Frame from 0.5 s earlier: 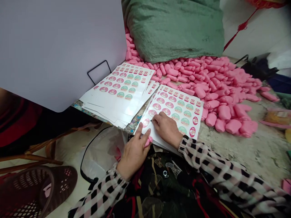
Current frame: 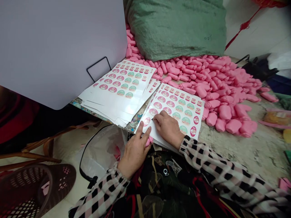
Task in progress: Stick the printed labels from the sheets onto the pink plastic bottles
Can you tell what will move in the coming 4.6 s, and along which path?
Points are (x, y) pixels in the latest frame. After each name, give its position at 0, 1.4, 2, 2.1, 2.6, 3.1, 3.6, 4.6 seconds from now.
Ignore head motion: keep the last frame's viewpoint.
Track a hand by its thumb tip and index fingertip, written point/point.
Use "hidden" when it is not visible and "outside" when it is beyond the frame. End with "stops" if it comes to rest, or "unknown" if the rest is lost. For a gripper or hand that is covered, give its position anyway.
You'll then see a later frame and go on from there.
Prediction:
pink plastic bottle: (149, 141) (149, 142) (147, 140) (155, 136) (171, 132) (173, 132) (177, 138) hidden
oval pink label: (146, 122) (146, 120) (165, 125) (166, 129) (173, 133) (174, 132) (177, 135) hidden
small thin metal pick: (154, 119) (151, 116) (173, 125) (175, 128) (185, 133) (184, 132) (186, 130) hidden
left hand: (150, 142)/(151, 128) (151, 143)/(152, 128) (144, 125)/(154, 126) (152, 118)/(164, 124) (169, 115)/(185, 122) (171, 114)/(185, 122) (168, 117)/(184, 130) (126, 141)/(126, 143)
right hand: (155, 119)/(155, 121) (150, 117)/(153, 116) (172, 126)/(175, 128) (175, 129)/(177, 130) (184, 134)/(189, 136) (182, 134)/(184, 135) (179, 137)/(185, 127) (232, 124)/(239, 123)

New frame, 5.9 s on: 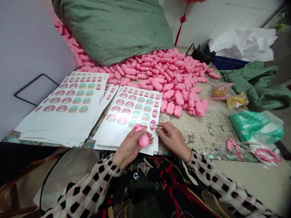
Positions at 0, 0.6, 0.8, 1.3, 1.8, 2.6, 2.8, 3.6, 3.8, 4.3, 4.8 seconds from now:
pink plastic bottle: (142, 137) (148, 129) (149, 130) (150, 130) hidden hidden hidden hidden hidden hidden (136, 125)
small thin metal pick: (159, 127) (158, 123) (161, 123) (159, 124) (158, 124) (160, 124) (160, 121) (157, 122) (157, 122) (159, 125) (163, 122)
left hand: (146, 129)/(146, 128) (149, 131)/(149, 129) (151, 133)/(150, 127) (152, 136)/(152, 123) (153, 136)/(151, 123) (153, 136)/(151, 121) (153, 136)/(152, 121) (154, 137)/(152, 119) (154, 136)/(152, 119) (155, 137)/(150, 115) (142, 122)/(142, 115)
right hand: (159, 129)/(158, 125) (157, 127)/(155, 121) (162, 124)/(160, 123) (160, 124)/(161, 125) (160, 124)/(160, 125) (159, 124)/(159, 126) (159, 121)/(159, 123) (157, 121)/(159, 124) (156, 121)/(159, 124) (159, 125)/(159, 127) (162, 121)/(165, 124)

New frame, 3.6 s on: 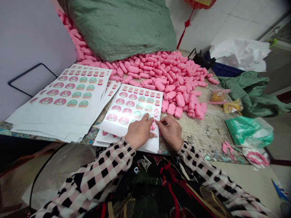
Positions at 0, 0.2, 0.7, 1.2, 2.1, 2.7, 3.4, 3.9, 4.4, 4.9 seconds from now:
pink plastic bottle: hidden hidden hidden (139, 123) (143, 132) (143, 133) (146, 135) (77, 162) hidden hidden
oval pink label: (154, 125) (154, 126) (155, 125) (159, 124) (144, 133) (144, 133) (147, 135) (75, 166) hidden hidden
small thin metal pick: (159, 122) (159, 122) (162, 125) (166, 122) (152, 128) (152, 128) (155, 126) (155, 130) (162, 126) (157, 124)
left hand: (155, 136)/(153, 118) (155, 136)/(154, 119) (155, 137)/(152, 115) (146, 121)/(145, 114) (138, 117)/(152, 121) (143, 119)/(152, 121) (156, 142)/(152, 128) (76, 151)/(89, 146) (93, 145)/(89, 134) (102, 152)/(100, 141)
right hand: (158, 121)/(160, 123) (158, 121)/(160, 124) (161, 125)/(161, 127) (165, 121)/(167, 124) (150, 129)/(153, 131) (149, 129)/(152, 131) (148, 129)/(153, 125) (153, 133)/(153, 129) (157, 128)/(159, 120) (154, 126)/(156, 116)

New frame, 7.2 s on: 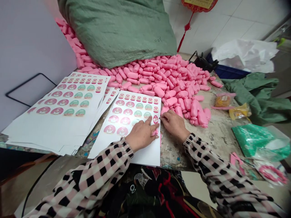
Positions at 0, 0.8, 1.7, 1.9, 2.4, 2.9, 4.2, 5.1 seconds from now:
pink plastic bottle: (155, 132) (154, 132) (155, 132) (155, 133) (156, 133) (140, 126) (142, 135) (141, 135)
oval pink label: (156, 119) (156, 119) (155, 120) (155, 120) (156, 116) (159, 119) (143, 135) (143, 134)
small thin metal pick: (161, 118) (161, 119) (159, 117) (160, 117) (161, 114) (165, 118) (151, 133) (151, 132)
left hand: (158, 136)/(159, 125) (158, 136)/(159, 126) (159, 137)/(158, 129) (159, 137)/(159, 128) (160, 137)/(161, 126) (149, 118)/(151, 116) (135, 117)/(151, 121) (135, 116)/(149, 121)
right hand: (162, 118)/(162, 118) (161, 119)/(160, 120) (159, 117)/(161, 120) (159, 117)/(161, 120) (160, 114)/(163, 117) (163, 119)/(163, 119) (149, 134)/(150, 135) (148, 133)/(149, 134)

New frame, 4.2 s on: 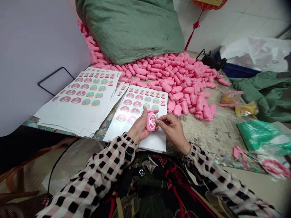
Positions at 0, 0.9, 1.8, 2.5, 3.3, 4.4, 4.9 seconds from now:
pink plastic bottle: (151, 121) (151, 121) (153, 120) (155, 120) (156, 121) (158, 124) (156, 128)
oval pink label: (152, 121) (152, 121) (154, 119) (156, 120) (158, 122) (159, 126) (155, 129)
small thin metal pick: (160, 120) (159, 120) (162, 121) (170, 112) (165, 119) hidden hidden
left hand: (145, 106)/(159, 111) (145, 106)/(158, 111) (159, 123)/(157, 117) (160, 128)/(160, 116) (162, 130)/(161, 116) (165, 133)/(165, 121) (156, 117)/(161, 123)
right hand: (158, 120)/(158, 122) (157, 120)/(157, 122) (159, 121)/(159, 122) (169, 116)/(169, 116) (161, 121)/(163, 121) (161, 120)/(163, 117) (161, 124)/(159, 117)

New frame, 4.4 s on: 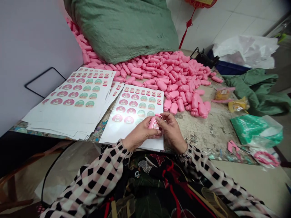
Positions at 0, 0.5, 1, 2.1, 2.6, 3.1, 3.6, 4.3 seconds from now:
oval pink label: (156, 125) (152, 128) (149, 129) hidden hidden hidden hidden hidden
small thin metal pick: hidden hidden hidden (177, 114) (155, 127) (159, 124) (155, 136) (152, 137)
left hand: (162, 132)/(161, 120) (152, 116)/(158, 122) (152, 117)/(156, 122) (96, 158)/(93, 152) (111, 146)/(113, 139) (132, 146)/(134, 136) (133, 146)/(134, 134) (126, 149)/(127, 139)
right hand: (158, 119)/(160, 116) (157, 123)/(156, 116) (155, 126)/(154, 116) (173, 116)/(173, 112) (156, 128)/(155, 128) (160, 124)/(159, 126) (156, 137)/(156, 138) (150, 138)/(151, 139)

